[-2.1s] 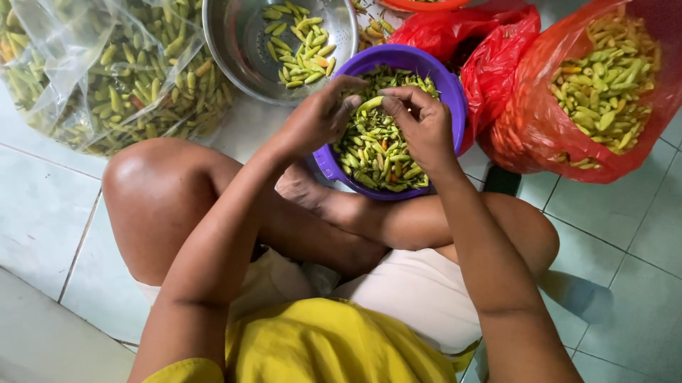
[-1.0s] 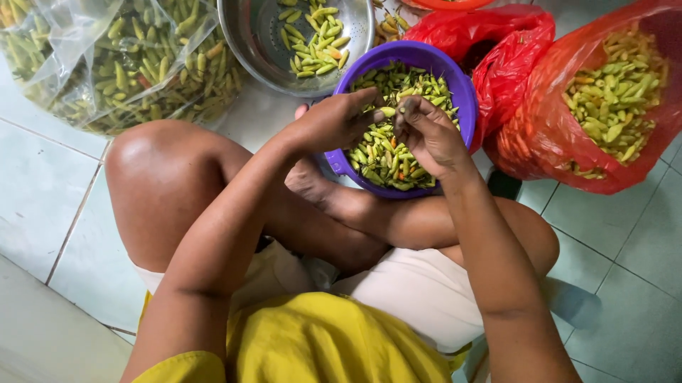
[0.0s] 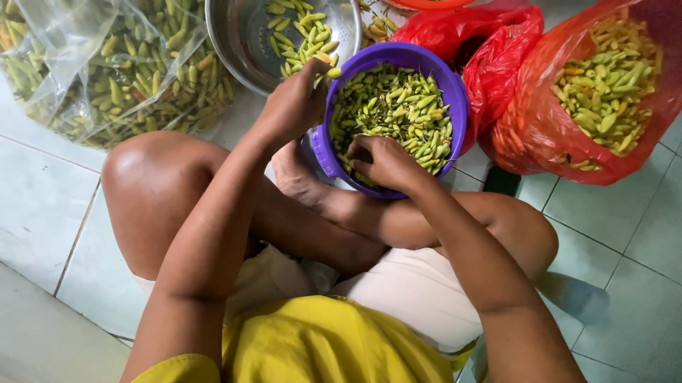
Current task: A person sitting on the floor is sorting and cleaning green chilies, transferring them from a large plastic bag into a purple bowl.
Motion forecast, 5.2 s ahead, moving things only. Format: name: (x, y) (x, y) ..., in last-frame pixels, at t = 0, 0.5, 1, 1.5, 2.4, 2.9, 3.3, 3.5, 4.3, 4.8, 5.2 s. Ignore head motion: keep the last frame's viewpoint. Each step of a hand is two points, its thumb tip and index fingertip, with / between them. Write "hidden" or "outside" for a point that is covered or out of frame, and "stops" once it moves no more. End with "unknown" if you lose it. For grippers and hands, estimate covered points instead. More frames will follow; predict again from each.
pale green chili: hidden (379, 111) (370, 104) (338, 64) hidden hidden hidden hidden hidden hidden hidden
pale green chili: hidden hidden hidden hidden (366, 100) (353, 83) (342, 71) (330, 66) hidden hidden hidden
pale green chili: hidden hidden hidden hidden hidden hidden hidden hidden (366, 102) (349, 76) (334, 55)
left hand: (325, 88)/(325, 72) (343, 98)/(349, 67) (369, 116)/(367, 102) (342, 71)/(341, 60) (363, 103)/(373, 90) (362, 96)/(359, 87) (339, 73)/(332, 68) (329, 74)/(315, 58) (361, 95)/(359, 87) (356, 91)/(357, 95) (331, 58)/(329, 50)
right hand: (357, 167)/(352, 156) (388, 119)/(387, 101) (379, 104)/(383, 103) (364, 122)/(373, 117) (378, 108)/(376, 96) (380, 104)/(379, 106) (377, 114)/(375, 112) (362, 126)/(368, 122) (376, 105)/(377, 101) (379, 113)/(378, 114) (368, 125)/(359, 115)

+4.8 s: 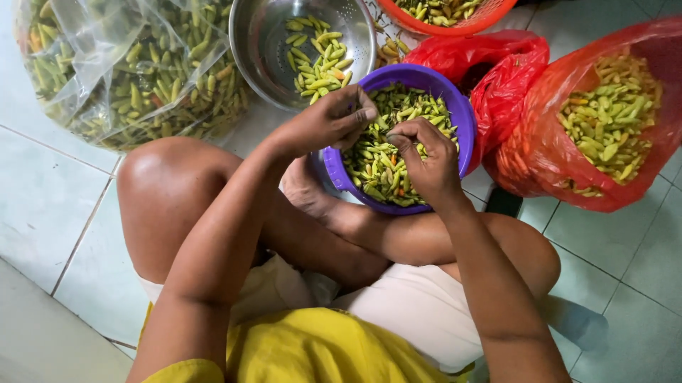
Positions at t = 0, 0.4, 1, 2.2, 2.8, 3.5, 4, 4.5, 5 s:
pale green chili: (363, 98) (350, 77) hidden hidden hidden hidden hidden hidden hidden
pale green chili: hidden hidden hidden (376, 108) (379, 105) (346, 70) (353, 77) hidden hidden
pale green chili: hidden hidden hidden hidden hidden hidden hidden (395, 156) (391, 125)
left hand: (371, 112)/(370, 116) (348, 80)/(346, 72) (328, 80)/(322, 38) (388, 119)/(390, 118) (386, 111)/(386, 124) (356, 73)/(365, 77) (365, 79)/(371, 78) (336, 60)/(342, 48) (402, 133)/(404, 122)
right hand: (391, 134)/(390, 134) (377, 144)/(369, 134) (358, 148)/(353, 140) (396, 126)/(393, 125) (398, 134)/(396, 133) (358, 139)/(367, 118) (364, 144)/(363, 133) (407, 166)/(403, 155) (408, 141)/(406, 140)

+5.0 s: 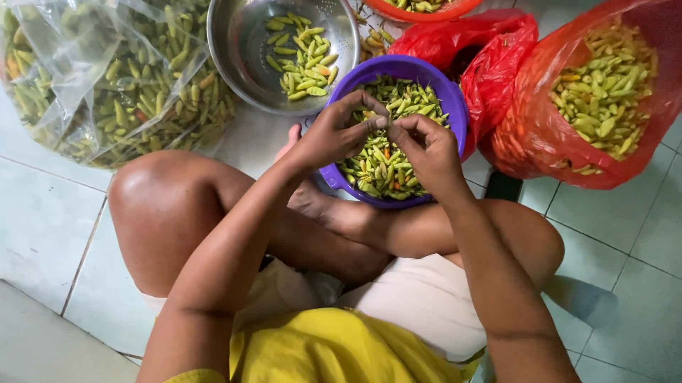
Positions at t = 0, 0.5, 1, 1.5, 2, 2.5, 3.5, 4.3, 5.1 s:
pale green chili: (372, 116) (365, 107) (345, 86) (343, 102) hidden hidden hidden hidden hidden
pale green chili: hidden hidden hidden hidden (378, 121) (375, 117) (337, 74) hidden hidden
left hand: (382, 123)/(385, 112) (379, 112)/(374, 118) (360, 94)/(359, 100) (362, 107)/(362, 107) (374, 127)/(371, 124) (371, 123)/(369, 117) (333, 79)/(330, 76) (334, 80)/(333, 51) (345, 84)/(350, 81)
right hand: (392, 131)/(390, 129) (381, 131)/(384, 136) (345, 150)/(348, 139) (356, 147)/(351, 140) (380, 138)/(389, 111) (382, 129)/(388, 126) (346, 148)/(346, 144) (387, 122)/(383, 116) (409, 111)/(394, 105)

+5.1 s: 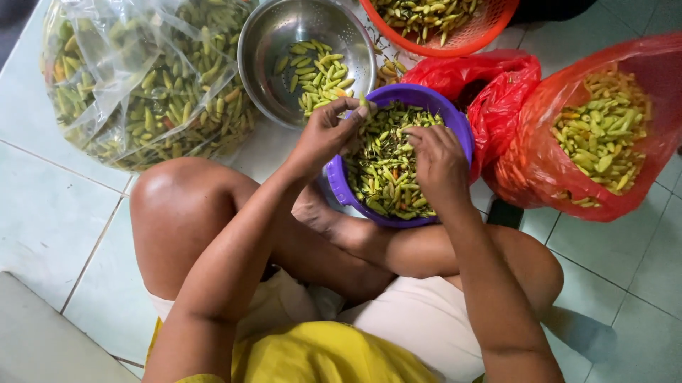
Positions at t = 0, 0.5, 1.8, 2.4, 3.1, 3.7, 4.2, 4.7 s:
pale green chili: (363, 104) (339, 86) hidden hidden hidden hidden hidden hidden
pale green chili: hidden hidden (423, 140) (391, 138) (385, 133) (374, 128) hidden hidden
left hand: (365, 111)/(369, 109) (336, 94)/(342, 88) (357, 119)/(367, 98) (390, 145)/(395, 136) (384, 131)/(384, 141) (368, 113)/(369, 124) (386, 148)/(380, 151) (384, 156)/(382, 156)
right hand: (421, 139)/(408, 133) (362, 162)/(363, 146) (414, 149)/(419, 125) (399, 148)/(403, 141) (394, 152)/(400, 151) (372, 161)/(378, 157) (406, 152)/(406, 144) (398, 153)/(401, 150)

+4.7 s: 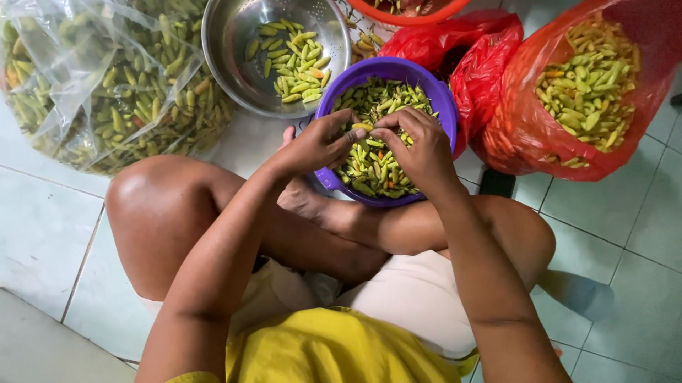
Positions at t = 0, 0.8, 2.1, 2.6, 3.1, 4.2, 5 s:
yellow-orange chili: (361, 128) (350, 113) (266, 21) (280, 30) hidden hidden hidden
left hand: (362, 134)/(361, 135) (347, 119)/(348, 133) (268, 36)/(277, 35) (270, 55)/(269, 38) (271, 60)/(250, 19) (353, 112)/(358, 108) (305, 79)/(299, 50)
right hand: (376, 130)/(379, 127) (382, 126)/(378, 112) (360, 91)/(353, 78) (331, 50)/(329, 52) (328, 48)/(322, 41) (394, 102)/(402, 92) (394, 130)/(393, 121)

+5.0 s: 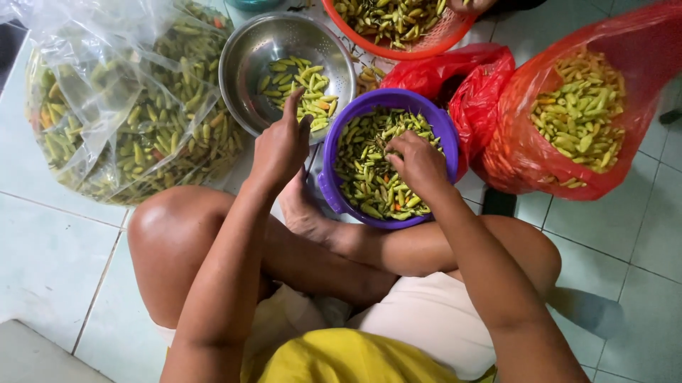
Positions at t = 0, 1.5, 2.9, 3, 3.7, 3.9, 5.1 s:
pale green chili: hidden hidden (371, 153) (378, 140) (361, 149) (361, 151) hidden
left hand: (306, 120)/(301, 94) (373, 165)/(367, 157) (315, 128)/(302, 96) (326, 135)/(317, 101) (348, 156)/(350, 150) (346, 159)/(349, 153) (360, 155)/(363, 142)
right hand: (392, 160)/(391, 152) (396, 142)/(395, 138) (375, 163)/(373, 153) (381, 148)/(379, 141) (375, 144)/(372, 145) (374, 145)/(368, 144) (374, 141)/(378, 124)

